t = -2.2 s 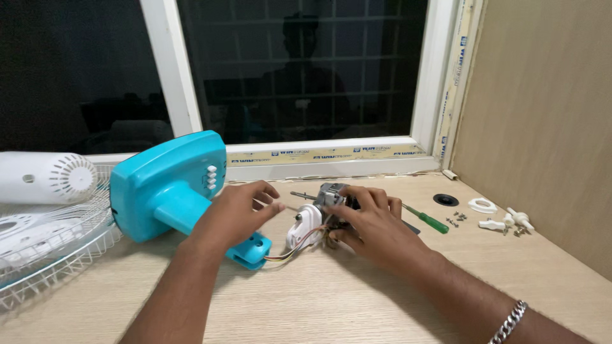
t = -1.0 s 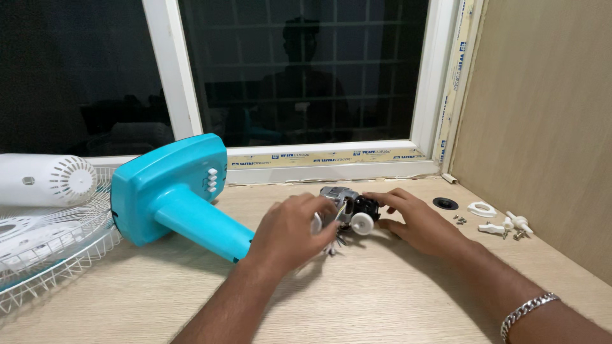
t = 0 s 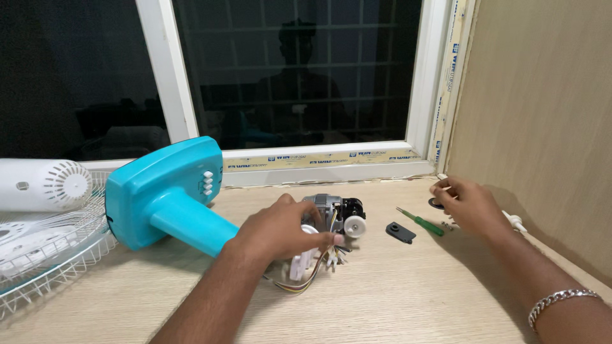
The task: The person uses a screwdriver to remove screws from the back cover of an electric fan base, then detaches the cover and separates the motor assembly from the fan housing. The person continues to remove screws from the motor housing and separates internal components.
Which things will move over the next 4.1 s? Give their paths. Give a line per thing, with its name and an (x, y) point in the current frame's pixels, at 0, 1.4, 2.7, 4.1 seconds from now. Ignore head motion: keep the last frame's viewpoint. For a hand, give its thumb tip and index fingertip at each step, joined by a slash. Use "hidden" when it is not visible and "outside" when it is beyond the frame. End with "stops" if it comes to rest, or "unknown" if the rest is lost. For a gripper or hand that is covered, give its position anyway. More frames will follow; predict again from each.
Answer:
left hand: (338, 245)/(315, 229) (327, 235)/(304, 217) (329, 251)/(334, 238) (328, 230)/(328, 219)
right hand: (436, 192)/(437, 192) (349, 266)/(350, 250) (350, 247)/(354, 240) (351, 219)/(349, 216)

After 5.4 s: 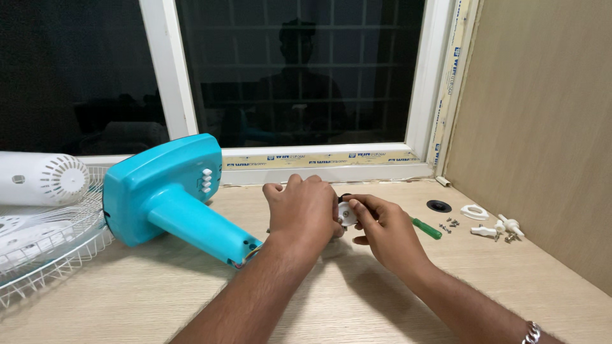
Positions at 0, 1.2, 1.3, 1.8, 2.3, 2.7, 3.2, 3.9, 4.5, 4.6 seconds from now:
left hand: (338, 238)/(329, 224) (350, 236)/(347, 191) (350, 233)/(346, 189) (352, 228)/(345, 187) (352, 226)/(344, 187) (351, 229)/(344, 186) (340, 234)/(344, 187) stops
right hand: (354, 206)/(345, 202) (435, 213)/(433, 209) (444, 224)/(441, 218) (451, 228)/(447, 220) (443, 224)/(440, 226) (404, 196)/(400, 193) (356, 229)/(351, 226) (351, 227)/(351, 227) (353, 234)/(350, 228) (350, 233)/(348, 225)

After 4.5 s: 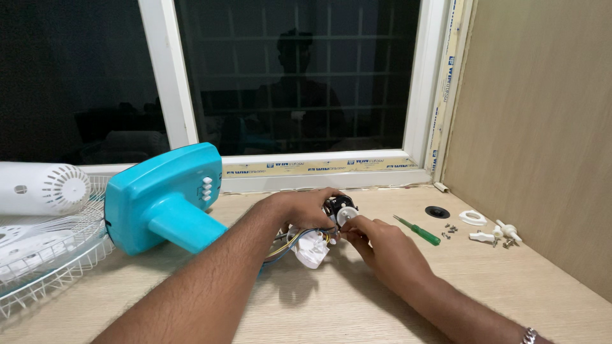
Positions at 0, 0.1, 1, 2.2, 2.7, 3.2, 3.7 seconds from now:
left hand: (337, 241)/(340, 194) (337, 242)/(341, 193) (346, 204)/(335, 193) stops
right hand: (351, 240)/(348, 233) (348, 238)/(346, 230) (347, 232)/(344, 230) (348, 229)/(345, 225) (349, 223)/(364, 226) (350, 223)/(369, 233) (348, 225)/(369, 235)

